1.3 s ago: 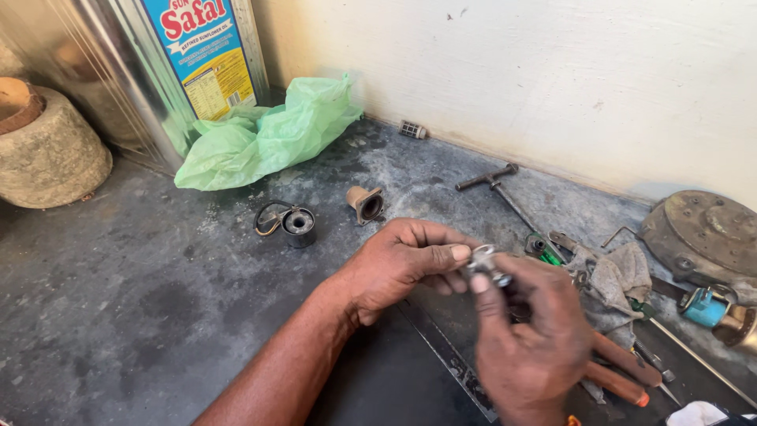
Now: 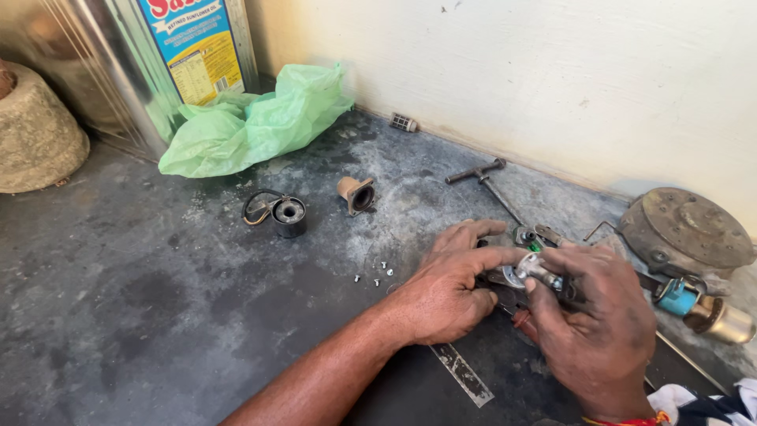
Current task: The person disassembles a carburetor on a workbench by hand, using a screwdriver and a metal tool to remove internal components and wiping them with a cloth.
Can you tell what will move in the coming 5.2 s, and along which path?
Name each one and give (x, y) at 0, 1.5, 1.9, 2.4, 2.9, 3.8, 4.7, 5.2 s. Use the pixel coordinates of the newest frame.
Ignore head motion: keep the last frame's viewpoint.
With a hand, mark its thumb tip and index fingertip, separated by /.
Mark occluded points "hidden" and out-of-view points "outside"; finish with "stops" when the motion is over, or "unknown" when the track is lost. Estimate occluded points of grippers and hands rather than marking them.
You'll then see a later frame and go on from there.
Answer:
grey metal carburetor body: (506, 279) (512, 266) (522, 265) (523, 261) (514, 261) (511, 259) stops
round silver plate with holes: (529, 269) (517, 261) (521, 261) (520, 260) (513, 259) (509, 260) stops
left hand: (486, 305)/(525, 258) (493, 298)/(508, 242) (508, 261)/(512, 239) (510, 257)/(510, 245) (505, 259)/(506, 243) (499, 253)/(493, 242) (494, 257)/(491, 243) (500, 261)/(492, 244)
right hand: (532, 282)/(554, 252) (526, 278)/(536, 252) (527, 276)/(540, 251) (526, 274)/(537, 254) (514, 274)/(530, 252) (512, 281)/(520, 250) (507, 281)/(522, 252) (505, 280)/(515, 251)

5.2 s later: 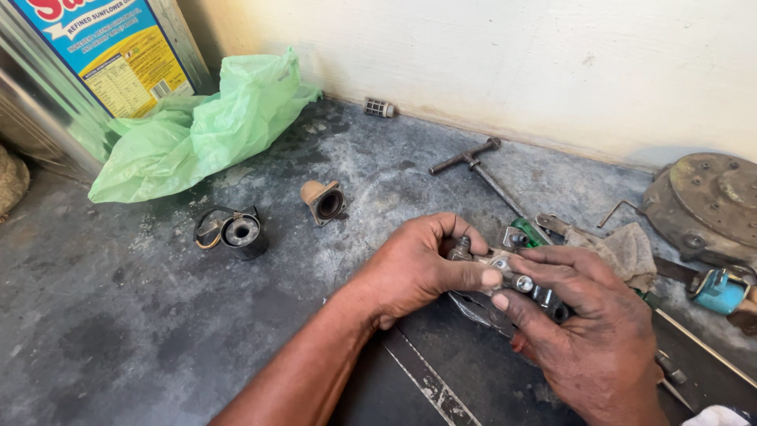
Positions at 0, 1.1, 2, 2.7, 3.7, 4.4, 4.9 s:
grey metal carburetor body: (504, 272) (520, 269) (519, 270) (454, 228) (409, 197) (458, 265) (466, 277)
round silver plate with holes: (502, 273) (507, 272) (506, 275) (441, 234) (395, 201) (439, 260) (451, 274)
left hand: (493, 276)/(483, 252) (496, 267)/(483, 243) (496, 271)/(483, 245) (428, 229)/(410, 218) (377, 200)/(362, 183) (426, 254)/(415, 225) (442, 268)/(431, 237)
right hand: (501, 299)/(511, 260) (528, 280)/(540, 250) (526, 283)/(540, 249) (482, 363)/(490, 325) (360, 315)/(372, 296) (552, 280)/(547, 267) (512, 279)/(505, 266)

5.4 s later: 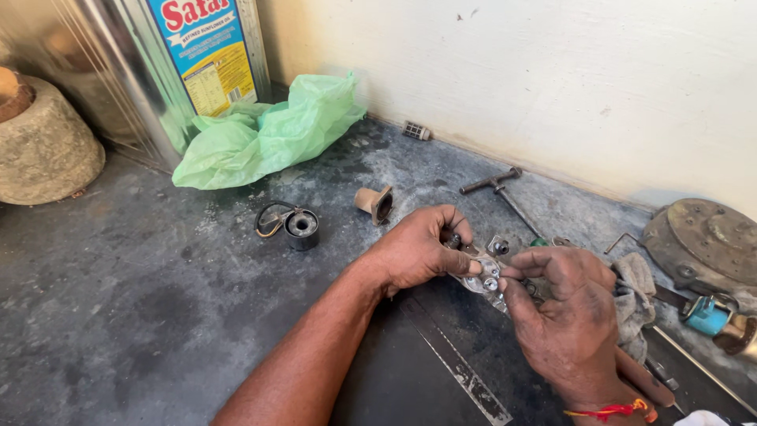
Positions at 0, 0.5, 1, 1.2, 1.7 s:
round silver plate with holes: (484, 275) (485, 278) (482, 277) (484, 274) (482, 259)
left hand: (478, 273)/(466, 245) (481, 277)/(467, 247) (480, 277)/(466, 248) (476, 275)/(464, 247) (477, 251)/(464, 232)
right hand: (506, 280)/(518, 265) (504, 281)/(518, 266) (502, 277)/(513, 266) (504, 272)/(515, 261) (614, 277)/(615, 271)

